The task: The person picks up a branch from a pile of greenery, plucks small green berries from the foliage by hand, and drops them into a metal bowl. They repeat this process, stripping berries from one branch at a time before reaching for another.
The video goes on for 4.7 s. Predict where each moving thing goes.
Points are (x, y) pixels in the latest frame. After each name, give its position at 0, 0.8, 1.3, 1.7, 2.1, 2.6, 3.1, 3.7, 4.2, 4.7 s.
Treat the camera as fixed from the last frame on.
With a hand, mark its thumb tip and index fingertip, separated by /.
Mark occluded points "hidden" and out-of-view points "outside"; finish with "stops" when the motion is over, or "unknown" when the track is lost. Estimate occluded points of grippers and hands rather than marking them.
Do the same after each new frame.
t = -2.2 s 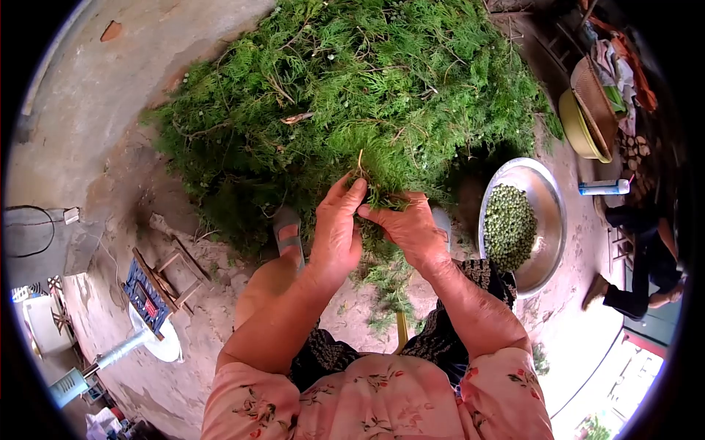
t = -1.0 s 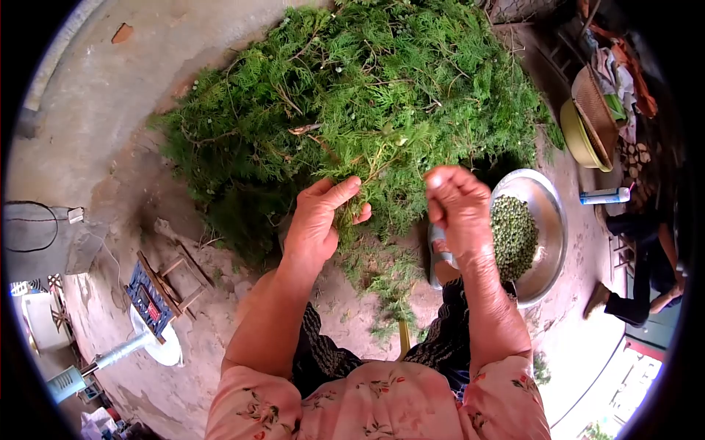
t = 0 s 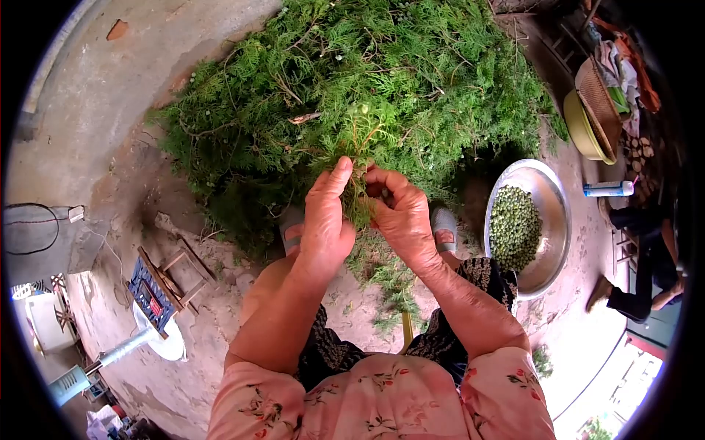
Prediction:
small green cypress sprig: (359, 154) (356, 147) (381, 167) (385, 164) (358, 155) (361, 164) (369, 188) (377, 199) (383, 209) (384, 233)
left hand: (345, 161)/(357, 163) (341, 162)/(348, 161) (370, 181)/(369, 172) (370, 188)/(366, 183) (362, 176)/(359, 165) (368, 175)/(372, 173) (378, 199)/(367, 194) (388, 205)/(373, 209) (391, 213)/(378, 212) (378, 238)/(373, 240)
right hand: (363, 198)/(364, 184) (385, 200)/(378, 191) (395, 173)/(394, 173) (394, 178)/(394, 181) (366, 203)/(367, 206) (401, 174)/(397, 164) (379, 194)/(380, 175) (423, 166)/(413, 164) (390, 212)/(380, 190) (413, 249)/(409, 243)

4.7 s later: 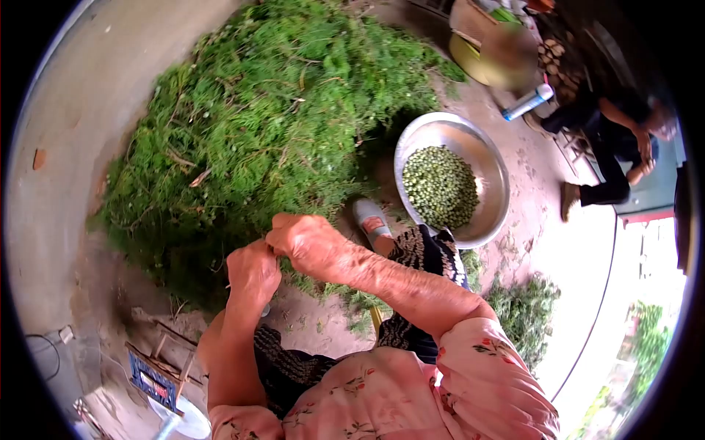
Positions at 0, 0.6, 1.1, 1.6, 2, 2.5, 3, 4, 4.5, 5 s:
small green cypress sprig: (268, 247) (341, 293) (335, 304) (332, 318) (354, 337) (360, 346) (351, 341) (348, 367) stops
left hand: (273, 254)/(270, 257) (336, 299)/(325, 290) (327, 312)/(325, 302) (325, 330)/(324, 316) (345, 350)/(342, 343) (353, 353)/(344, 338) (362, 352)/(352, 336) (350, 353)/(350, 347) (352, 355)/(354, 355) (350, 352)/(349, 346)
right hand: (292, 251)/(283, 248) (487, 215)/(480, 209) (513, 224)/(508, 225) (560, 205)/(538, 187) (491, 245)/(475, 230) (391, 355)/(378, 328) (369, 346)/(363, 330) (369, 352)/(364, 344) (378, 345)/(366, 344) (368, 354)/(363, 345)

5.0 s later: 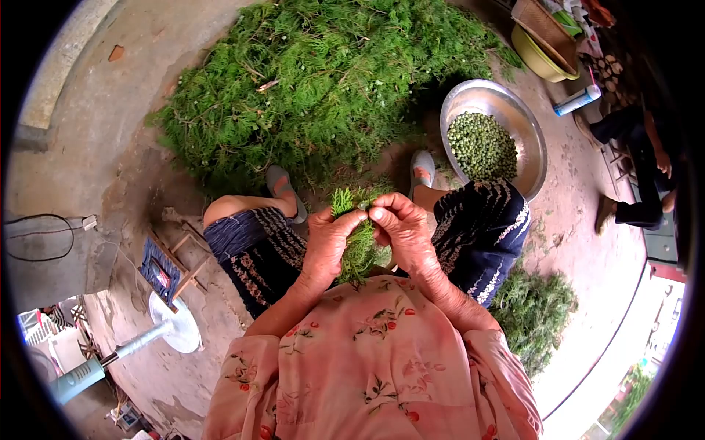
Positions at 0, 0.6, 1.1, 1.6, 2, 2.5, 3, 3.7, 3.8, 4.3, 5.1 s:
small green cypress sprig: (355, 231) (360, 213) (368, 217) (328, 208) (342, 206) (344, 204) (562, 233) hidden hidden hidden hidden
forked cypress branch with berries: hidden hidden hidden hidden hidden hidden hidden hidden hidden (354, 26) (266, 39)
left hand: (361, 211)/(361, 206) (366, 218)/(362, 222) (370, 225)/(362, 232) (322, 183)/(327, 173) (317, 177)/(327, 172) (335, 189)/(341, 186) (262, 168)/(268, 166) (250, 75)/(255, 76) (249, 73)/(253, 73) (265, 69)/(271, 68) (230, 62)/(242, 68)
right hand: (377, 211)/(375, 206) (369, 219)/(375, 202) (377, 217)/(380, 215) (509, 154)/(505, 154) (513, 157)/(508, 146) (366, 227)/(369, 217) (560, 249)/(566, 244) (359, 97)/(355, 99) (353, 88)/(348, 90) (356, 45)/(362, 37) (295, 98)/(296, 103)

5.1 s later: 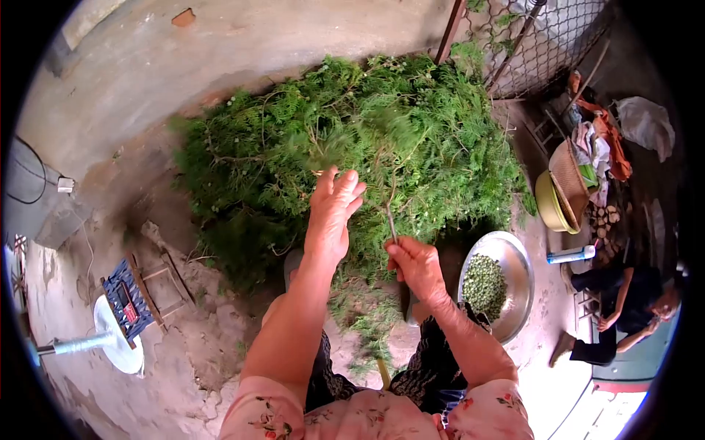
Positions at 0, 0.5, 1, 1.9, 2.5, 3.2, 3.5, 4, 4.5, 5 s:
forked cypress branch with berries: (386, 154) (386, 180) (415, 209) (407, 221) (405, 221) (411, 224) (409, 227) (408, 226) (411, 224) (417, 220)
left hand: (349, 172)/(341, 170) (391, 217)/(375, 192) (402, 211)/(403, 207) (422, 234)/(417, 215) (413, 222)/(405, 220) (421, 231)/(416, 224) (421, 237)/(414, 229) (422, 224)/(416, 215) (423, 232)/(416, 221) (425, 237)/(416, 223)
right hand: (391, 248)/(387, 250) (404, 246)/(394, 239) (436, 222)/(439, 214) (412, 248)/(411, 231) (441, 225)/(446, 210) (442, 220)/(436, 211) (433, 225)/(427, 218) (462, 215)/(449, 210) (446, 224)/(438, 223) (439, 223)/(435, 217)

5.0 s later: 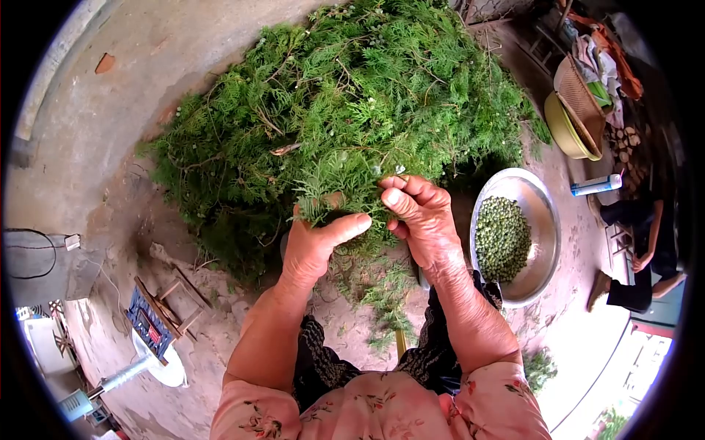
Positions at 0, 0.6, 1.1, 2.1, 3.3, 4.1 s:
forked cypress branch with berries: (352, 196) (345, 202) (345, 202) (353, 214) (364, 224) (376, 237)
left hand: (364, 218)/(357, 198) (358, 204)/(353, 194) (361, 198)/(356, 183) (377, 219)/(373, 207) (370, 244)/(374, 227) (372, 253)/(383, 238)
right hand: (385, 193)/(381, 184) (396, 195)/(390, 192) (396, 193)/(395, 174) (384, 214)/(378, 194) (446, 175)/(431, 177) (420, 192)/(409, 191)

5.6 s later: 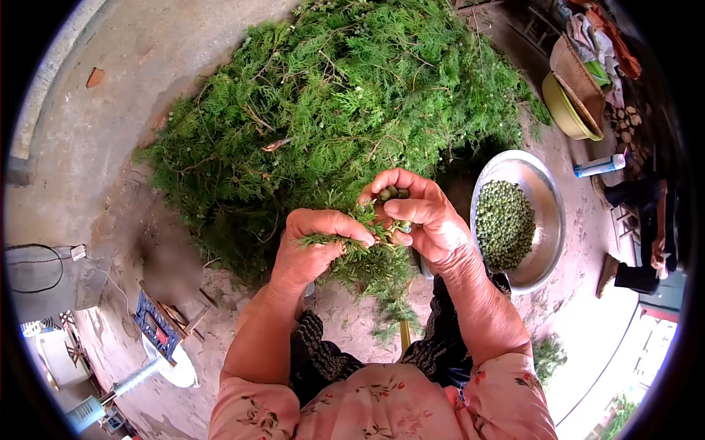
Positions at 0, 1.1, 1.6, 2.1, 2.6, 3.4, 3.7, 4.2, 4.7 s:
forked cypress branch with berries: (363, 236) (345, 196) (337, 192) (342, 181) (355, 176) (519, 152) hidden hidden hidden
left hand: (342, 253)/(364, 238) (314, 183)/(323, 164) (271, 164)/(297, 153) (276, 163)/(308, 151) (299, 164)/(322, 156) (225, 167)/(248, 162) (205, 176)/(227, 170) (211, 177)/(230, 170) (217, 175)/(235, 166)
right hand: (389, 191)/(373, 188) (491, 164)/(488, 161) (558, 222)/(554, 227) (554, 213)/(552, 209) (379, 233)/(384, 190) (521, 212)/(530, 187) (520, 389)/(530, 373) (438, 178)/(436, 159) (328, 77)/(337, 52)

